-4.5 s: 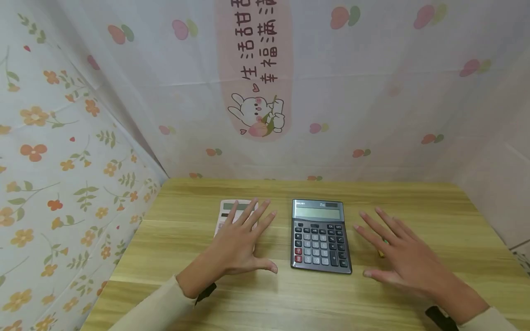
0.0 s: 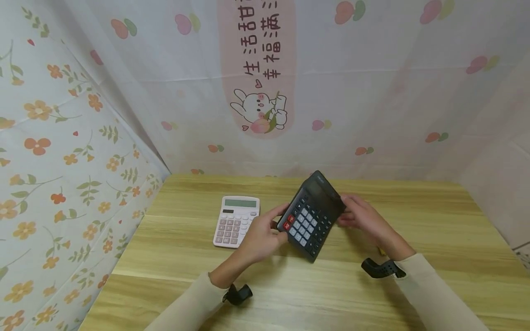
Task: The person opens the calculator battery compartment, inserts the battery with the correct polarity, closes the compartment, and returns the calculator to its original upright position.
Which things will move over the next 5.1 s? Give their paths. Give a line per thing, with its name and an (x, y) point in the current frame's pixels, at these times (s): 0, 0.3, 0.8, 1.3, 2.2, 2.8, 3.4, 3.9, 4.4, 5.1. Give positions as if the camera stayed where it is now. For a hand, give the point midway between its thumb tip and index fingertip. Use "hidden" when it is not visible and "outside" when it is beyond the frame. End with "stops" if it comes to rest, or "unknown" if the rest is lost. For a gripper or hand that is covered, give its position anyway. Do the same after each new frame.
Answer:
large black calculator: (312, 216) (311, 214) (307, 212) (309, 209) (318, 219) (321, 234) (319, 242) stops
black battery cover: hidden hidden hidden hidden hidden (338, 226) (340, 233) (339, 236) (337, 240) (338, 240)
left hand: (291, 219) (291, 215) (285, 212) (286, 206) (291, 220) (291, 243) (291, 259) (291, 255) stops
right hand: (343, 197) (341, 196) (334, 199) (343, 200) (358, 211) (361, 246) (365, 254) (362, 260) stops

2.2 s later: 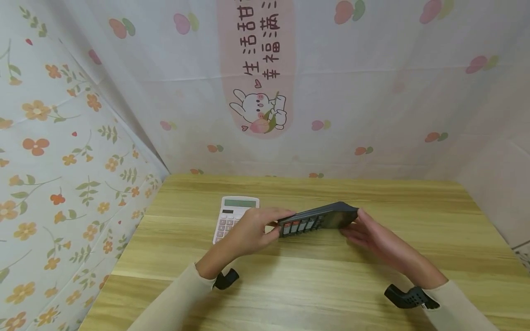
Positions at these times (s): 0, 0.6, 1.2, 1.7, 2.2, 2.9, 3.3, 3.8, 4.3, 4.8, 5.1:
large black calculator: (318, 219) (321, 235) (318, 242) stops
black battery cover: hidden (338, 226) (340, 233) (338, 236) (337, 240) stops
left hand: (290, 221) (290, 243) (290, 260) (290, 255) stops
right hand: (357, 211) (360, 246) (364, 254) (362, 260) (360, 263) (358, 260) (357, 259) (359, 258) (358, 254) (359, 246) (353, 243)

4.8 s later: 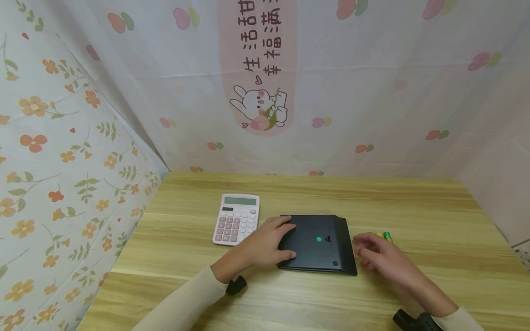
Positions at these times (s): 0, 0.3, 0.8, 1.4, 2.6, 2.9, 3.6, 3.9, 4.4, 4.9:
left hand: (298, 240) (304, 240) (315, 247) (318, 249) unknown
right hand: (360, 244) (354, 241) (337, 242) (331, 238) (331, 230) (332, 229) (331, 229) (332, 233) (330, 232) (335, 235)

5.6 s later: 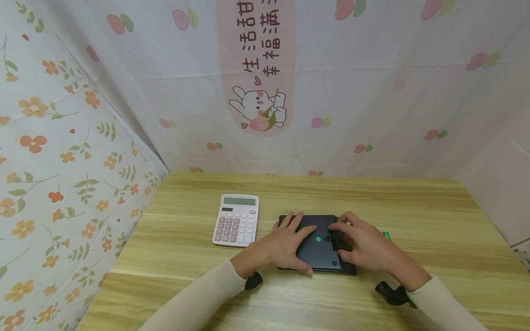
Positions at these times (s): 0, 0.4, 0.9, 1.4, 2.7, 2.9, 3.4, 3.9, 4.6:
black battery cover: (339, 239) (338, 238) (338, 237) (338, 237) (387, 239) (399, 240) (422, 244) stops
right hand: (336, 242) (336, 238) (337, 239) (338, 239) (387, 241) (400, 242) (423, 247) stops

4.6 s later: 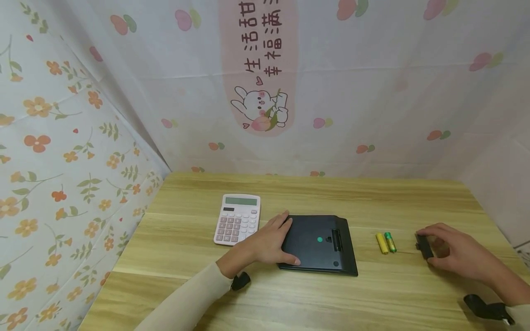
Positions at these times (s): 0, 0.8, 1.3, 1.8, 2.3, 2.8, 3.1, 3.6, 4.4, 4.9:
yellow battery: (382, 243) (382, 243) (382, 243) (382, 243) (382, 243) (382, 241) (381, 242) (375, 243) (372, 244) (369, 242)
right hand: (426, 250) (426, 250) (426, 244) (404, 236) (386, 240) (384, 242) (383, 245) (376, 245) (371, 247) (368, 245)

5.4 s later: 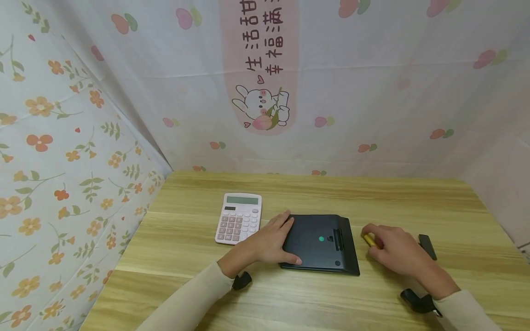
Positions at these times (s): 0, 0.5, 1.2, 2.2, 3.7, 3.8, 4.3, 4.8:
yellow battery: (369, 241) (361, 237) (346, 238) (341, 233) (337, 236) stops
right hand: (369, 244) (361, 237) (347, 239) (346, 232) (338, 231) (338, 231) (339, 235) (342, 249)

